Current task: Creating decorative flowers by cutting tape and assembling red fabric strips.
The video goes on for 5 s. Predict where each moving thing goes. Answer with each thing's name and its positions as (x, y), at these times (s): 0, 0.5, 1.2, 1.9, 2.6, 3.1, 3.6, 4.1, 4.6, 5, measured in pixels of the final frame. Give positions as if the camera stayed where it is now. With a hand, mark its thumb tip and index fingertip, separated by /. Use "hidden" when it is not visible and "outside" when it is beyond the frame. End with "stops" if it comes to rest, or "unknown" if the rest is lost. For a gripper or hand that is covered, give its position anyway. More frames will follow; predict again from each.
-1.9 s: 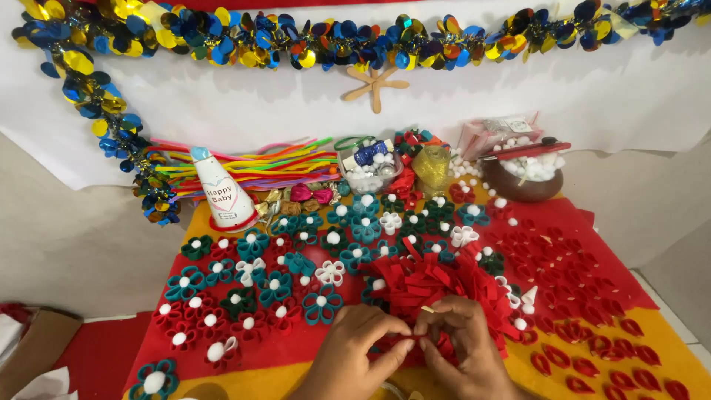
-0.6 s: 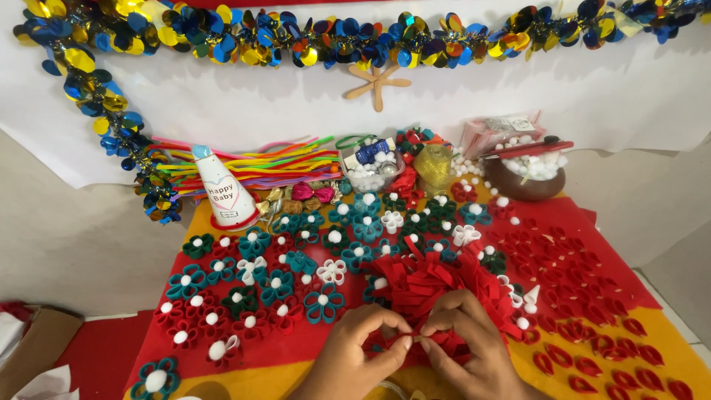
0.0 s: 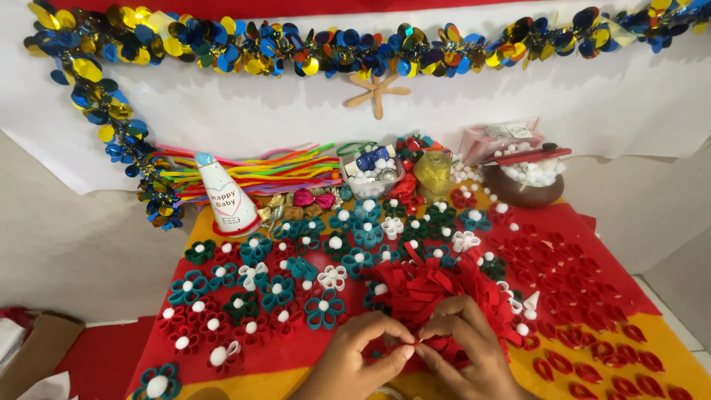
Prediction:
red fabric strip: (416, 343) (415, 342) (412, 339) (413, 337) (428, 319) (407, 330) (440, 316) outside outside (675, 344)
left hand: (408, 354)/(406, 344) (408, 353)/(406, 344) (409, 351)/(404, 338) (403, 344)/(406, 333) (404, 342)/(415, 307) (392, 329)/(397, 298) (380, 313)/(383, 288) (390, 305)/(391, 280) (347, 315)/(350, 294) (355, 318)/(358, 294)
right hand: (421, 351)/(424, 337) (419, 350)/(424, 340) (419, 348)/(420, 340) (420, 348)/(423, 339) (433, 329)/(439, 323) (420, 343)/(425, 334) (443, 326)/(440, 324) outside outside/(705, 372) outside/(704, 361)

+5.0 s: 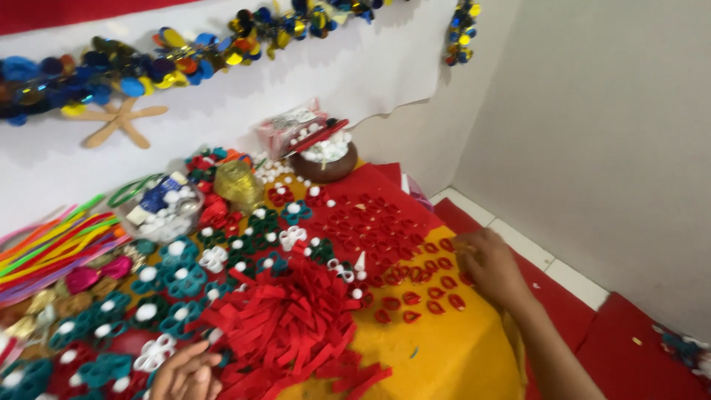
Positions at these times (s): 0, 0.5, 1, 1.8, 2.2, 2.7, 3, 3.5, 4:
black-handled scissors: outside outside (316, 331) (307, 341) (309, 343) (310, 335) stops
left hand: (200, 377)/(195, 348) (202, 375)/(204, 355) outside outside/(188, 370) outside/(192, 362) outside/(197, 358) outside/(196, 357) outside/(196, 354) outside/(198, 353)
right hand: (462, 251)/(456, 248) outside (324, 362)/(306, 348) (301, 381)/(296, 362) (298, 377)/(297, 365) (307, 360)/(298, 358) stops

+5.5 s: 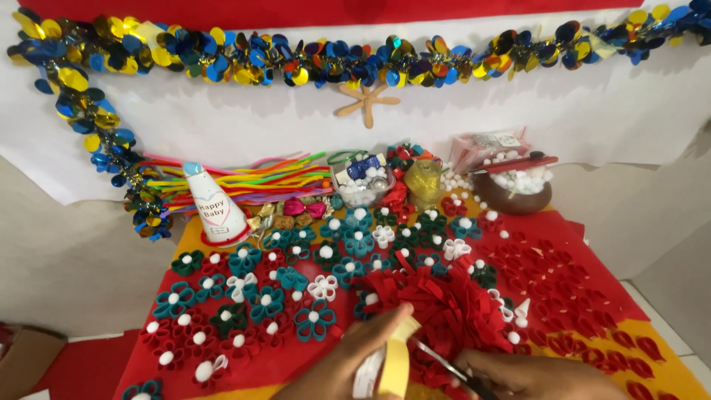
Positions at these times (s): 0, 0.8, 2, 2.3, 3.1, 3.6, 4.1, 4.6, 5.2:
black-handled scissors: (460, 374) (482, 384) (485, 387) (485, 392) (488, 393) outside (477, 366) (447, 381) outside
yellow tape roll: (384, 367) (380, 391) (381, 395) (380, 396) (375, 398) (373, 391) outside hidden hidden
small piece of yellow tape: hidden hidden hidden hidden (426, 395) (432, 398) (432, 337) (397, 351) (343, 278)
left hand: outside/(404, 311) outside/(412, 352) outside/(413, 357) outside/(411, 356) outside/(408, 375) outside/(405, 366) outside/(410, 374) (390, 361)/(389, 358) (352, 326)/(348, 285)
right hand: (487, 398)/(470, 394) (498, 396)/outside (503, 397)/outside (510, 398)/outside outside outside outside/(466, 386) outside/(438, 390) outside

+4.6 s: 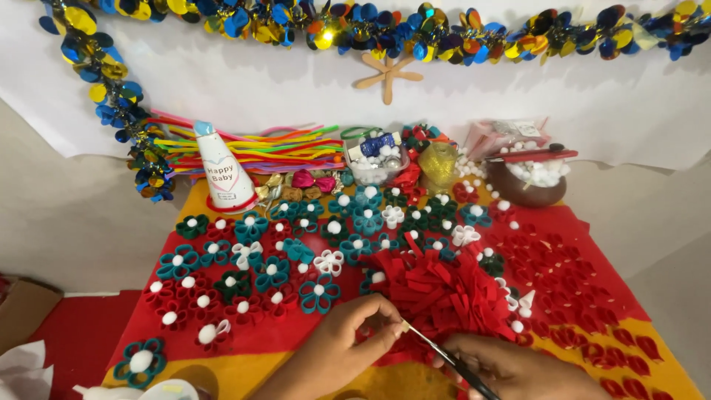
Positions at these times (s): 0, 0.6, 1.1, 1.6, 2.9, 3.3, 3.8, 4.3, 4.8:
red fabric strip: hidden hidden hidden (391, 329) (395, 331) (405, 335) (404, 336) (406, 332) (410, 328)
black-handled scissors: (450, 359) (418, 384) stops
small piece of yellow tape: (403, 327) (356, 249) (381, 275) (384, 272) (395, 276) (419, 306) (422, 304) (426, 302) (429, 304)
left hand: (398, 336)/(397, 332) (363, 298)/(360, 257) (376, 310)/(382, 279) (387, 318)/(382, 279) (398, 333)/(393, 279) (408, 354)/(412, 309) (403, 338)/(403, 291) (400, 339)/(402, 297) (407, 342)/(409, 325)
right hand: (467, 381)/(438, 366) (464, 399)/outside (419, 314)/(415, 301) (400, 355)/(399, 343) (413, 330)/(408, 327) (427, 318)/(419, 296) (422, 336)/(431, 285) (420, 340)/(433, 299) (421, 344)/(439, 301)

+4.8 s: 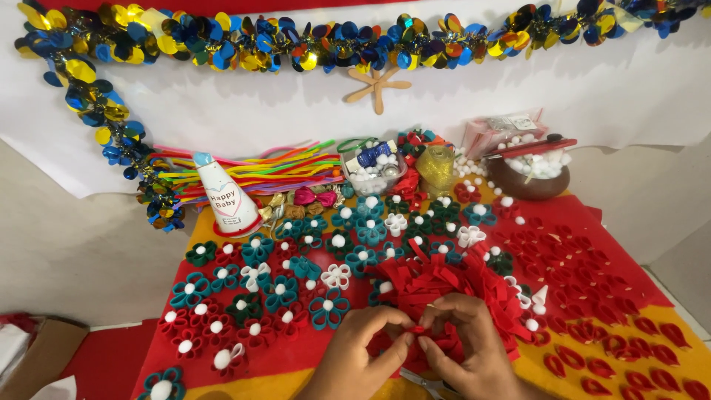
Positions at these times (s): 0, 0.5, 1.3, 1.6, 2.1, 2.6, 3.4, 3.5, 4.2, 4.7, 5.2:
small piece of yellow tape: (430, 306) (421, 313) (411, 321) (409, 319) (406, 318) (406, 321) (416, 333) stops
left hand: (409, 345)/(409, 328) (403, 336)/(402, 322) (400, 331)/(402, 325) (400, 331)/(402, 326) (401, 328)/(401, 325) (401, 331)/(399, 324) (409, 344)/(409, 333) stops
right hand: (426, 346)/(439, 302) (433, 341)/(426, 314) (436, 332)/(415, 323) (438, 329)/(412, 322) (436, 329)/(411, 319) (429, 337)/(413, 314) (426, 341)/(422, 335) stops

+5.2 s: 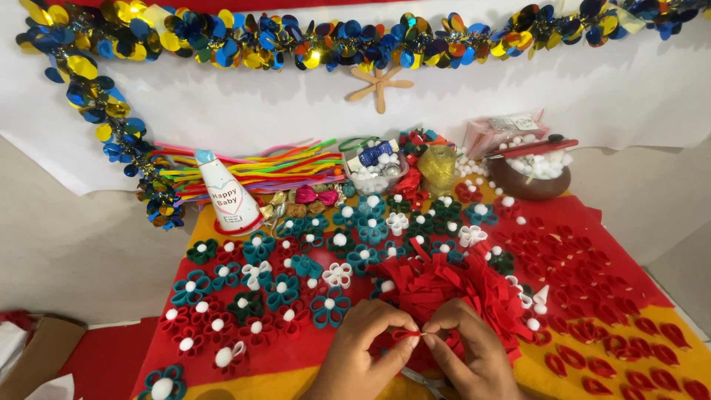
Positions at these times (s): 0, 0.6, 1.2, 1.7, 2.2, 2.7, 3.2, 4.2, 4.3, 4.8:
red fabric strip: (408, 334) (405, 330) (397, 325) (399, 326) (404, 329) (406, 333) (409, 333) (416, 335) (415, 334) (421, 320)
left hand: (412, 345)/(411, 333) (409, 340)/(405, 328) (403, 334)/(399, 321) (405, 336)/(401, 324) (407, 339)/(405, 328) (413, 340)/(406, 331) (409, 342)/(407, 329) (411, 340)/(413, 331) (409, 340)/(412, 329) (399, 327)/(399, 304)
right hand: (429, 341)/(427, 332) (429, 340)/(423, 328) (424, 354)/(416, 325) (425, 351)/(417, 319) (430, 344)/(418, 328) (430, 341)/(419, 334) (422, 348)/(423, 332) (429, 348)/(426, 342) (424, 347)/(427, 343) (431, 337)/(437, 329)

